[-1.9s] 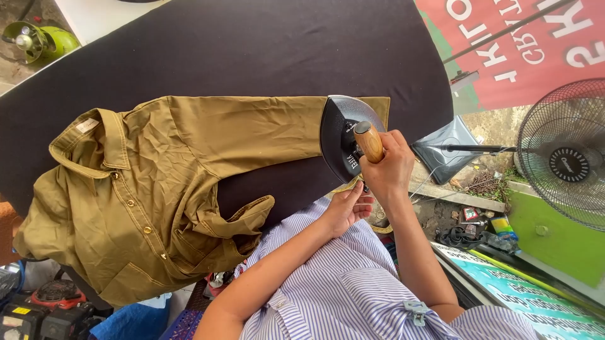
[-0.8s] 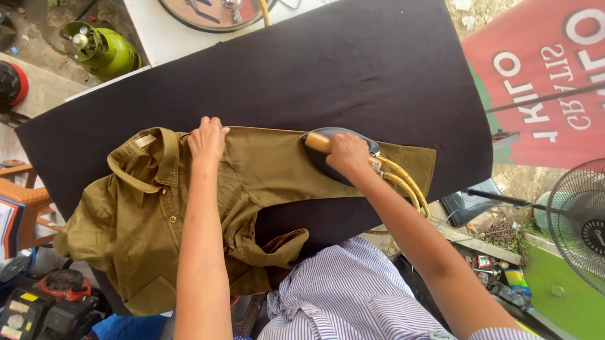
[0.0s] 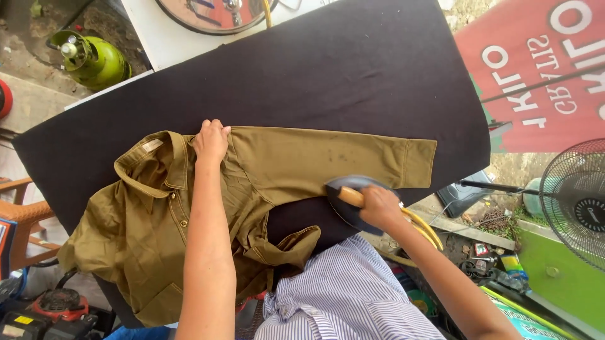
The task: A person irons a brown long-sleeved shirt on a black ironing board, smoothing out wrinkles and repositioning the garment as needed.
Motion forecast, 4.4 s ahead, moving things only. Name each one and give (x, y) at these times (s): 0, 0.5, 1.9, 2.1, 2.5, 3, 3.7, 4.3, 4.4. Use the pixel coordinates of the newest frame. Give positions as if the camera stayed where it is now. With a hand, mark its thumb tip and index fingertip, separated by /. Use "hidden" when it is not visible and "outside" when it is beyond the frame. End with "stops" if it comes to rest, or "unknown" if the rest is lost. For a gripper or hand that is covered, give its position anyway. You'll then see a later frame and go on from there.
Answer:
black steam iron with wooden handle: (364, 202) (359, 183) (416, 154) (428, 155) (422, 164) (378, 182) (313, 201) (243, 165) (254, 190)
left hand: (227, 128)/(221, 131) (227, 126)/(221, 129) (225, 126)/(219, 129) (224, 127)/(217, 131) (241, 175)/(229, 156) (249, 191)/(235, 174) (242, 208)/(222, 192) (240, 207)/(217, 193) (239, 208)/(216, 194)
right hand: (366, 211)/(365, 205) (366, 191)/(368, 185) (435, 152)/(434, 147) (449, 152)/(451, 146) (442, 160)/(443, 156) (384, 171)/(386, 167) (327, 193)/(329, 185) (260, 141)/(264, 133) (271, 171)/(275, 160)

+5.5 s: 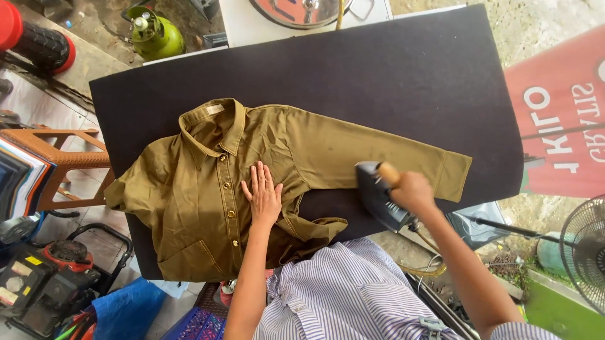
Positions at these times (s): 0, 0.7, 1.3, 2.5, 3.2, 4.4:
black steam iron with wooden handle: (386, 194) (368, 153) (468, 148) (475, 124) stops
brown long-sleeved shirt: (238, 187) (238, 187) (238, 187) (248, 209) (361, 150) (237, 146)
left hand: (281, 182)/(266, 165) (282, 184)/(266, 166) (284, 184)/(267, 166) (315, 184)/(308, 174) (311, 256)/(313, 232) (208, 245)/(193, 250)
right hand: (396, 192)/(399, 189) (372, 146)/(375, 142) (485, 137)/(487, 133) (359, 179)/(349, 155) (459, 143)/(466, 111) (358, 135)/(357, 144)

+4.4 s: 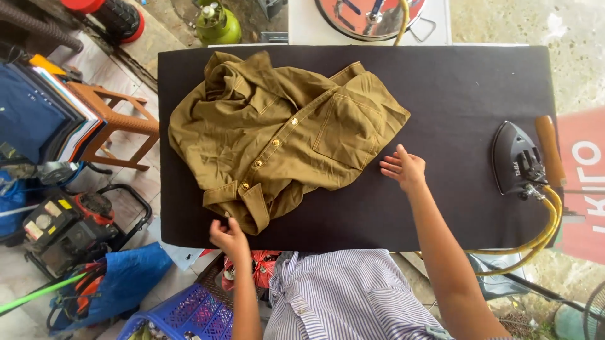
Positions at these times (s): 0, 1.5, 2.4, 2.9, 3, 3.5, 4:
black steam iron with wooden handle: (522, 159) (522, 159) (520, 156) (534, 169) (512, 184) (365, 185) (357, 177)
brown long-sleeved shirt: (279, 132) (282, 143) (281, 150) (281, 150) (281, 150) (272, 146) (272, 150)
left hand: (232, 219)/(216, 220) (255, 216)/(254, 216) (243, 229)/(234, 225) (266, 206)/(267, 196) (296, 179)/(300, 167) (300, 151)/(302, 129) (251, 227)/(246, 235)
right hand: (398, 144)/(394, 154) (457, 165)/(461, 166) (540, 150)/(547, 145) (556, 176)/(551, 171) (528, 184)/(530, 183) (365, 181)/(365, 178) (358, 171)/(360, 166)

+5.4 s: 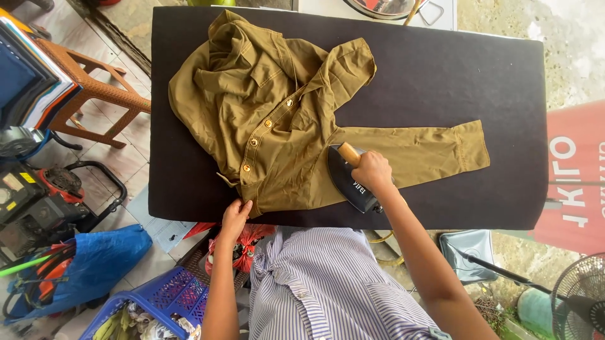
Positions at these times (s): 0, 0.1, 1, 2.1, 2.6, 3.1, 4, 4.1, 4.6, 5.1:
black steam iron with wooden handle: (356, 177) (355, 176) (340, 187) (419, 155) (393, 169) (468, 151) (494, 135) (491, 146) (475, 212) (374, 154)
brown long-sleeved shirt: (279, 125) (277, 125) (276, 124) (276, 126) (273, 122) stops
left hand: (251, 201)/(251, 210) (252, 200)/(251, 209) (254, 198)/(255, 205) (253, 199)/(253, 207) (251, 199)/(251, 205) (251, 198)/(251, 206) (250, 196)/(242, 200) stops
right hand: (360, 173)/(362, 167) (357, 171)/(359, 166) (338, 191)/(341, 187) (431, 147)/(434, 146) (394, 164)/(396, 163) (480, 144)/(486, 142) (509, 129)/(513, 127) (506, 142)/(510, 139) (489, 215)/(488, 214) (372, 148)/(374, 146)

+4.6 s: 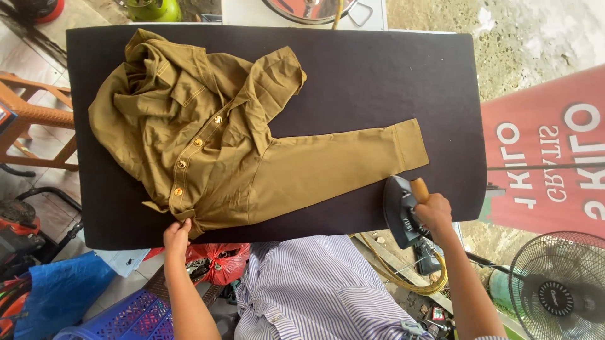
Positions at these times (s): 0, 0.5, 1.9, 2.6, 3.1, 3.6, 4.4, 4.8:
black steam iron with wooden handle: (408, 211) (303, 164) (275, 198) (331, 162) (339, 154) (426, 146) (451, 125) (451, 125)
brown long-sleeved shirt: (205, 137) (204, 139) (208, 142) (208, 140) (207, 139) (203, 141) (206, 139) (196, 180)
left hand: (191, 218)/(188, 222) (190, 217)/(186, 221) (191, 217)/(191, 220) (190, 219)/(190, 221) (190, 218)/(187, 223) (188, 219)/(183, 224) (248, 222)/(247, 226) (174, 318)/(174, 300)
right hand: (422, 212)/(422, 210) (301, 158)/(305, 154) (272, 209)/(274, 203) (333, 159)/(335, 153) (340, 147)/(344, 144) (444, 137)/(447, 134) (406, 98)/(414, 79) (267, 105)/(268, 103)

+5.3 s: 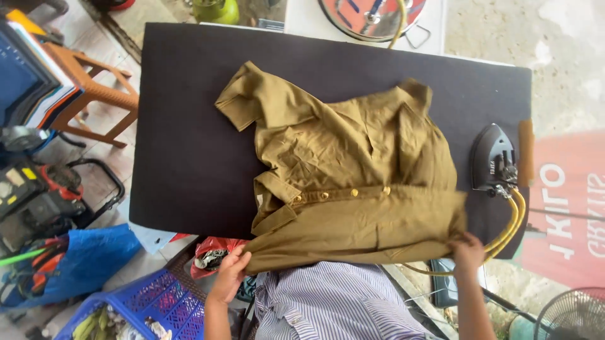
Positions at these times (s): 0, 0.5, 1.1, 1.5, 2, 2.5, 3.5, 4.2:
brown long-sleeved shirt: (350, 179) (337, 184) (338, 181) (338, 178) (349, 166) (343, 162) (339, 140) (333, 146)
left hand: (250, 253)/(257, 244) (255, 287)/(260, 278) (268, 146)/(257, 143) (243, 124)/(240, 136) (257, 81)/(260, 82) (267, 68)/(252, 72) (266, 107)/(251, 112) (246, 151)/(237, 157)
right hand: (447, 242)/(463, 229) (423, 154)/(442, 151) (445, 136)/(451, 137) (442, 121)/(444, 124) (491, 96)/(500, 103) (433, 96)/(441, 93) (438, 152)/(443, 158) (431, 178)/(433, 189)

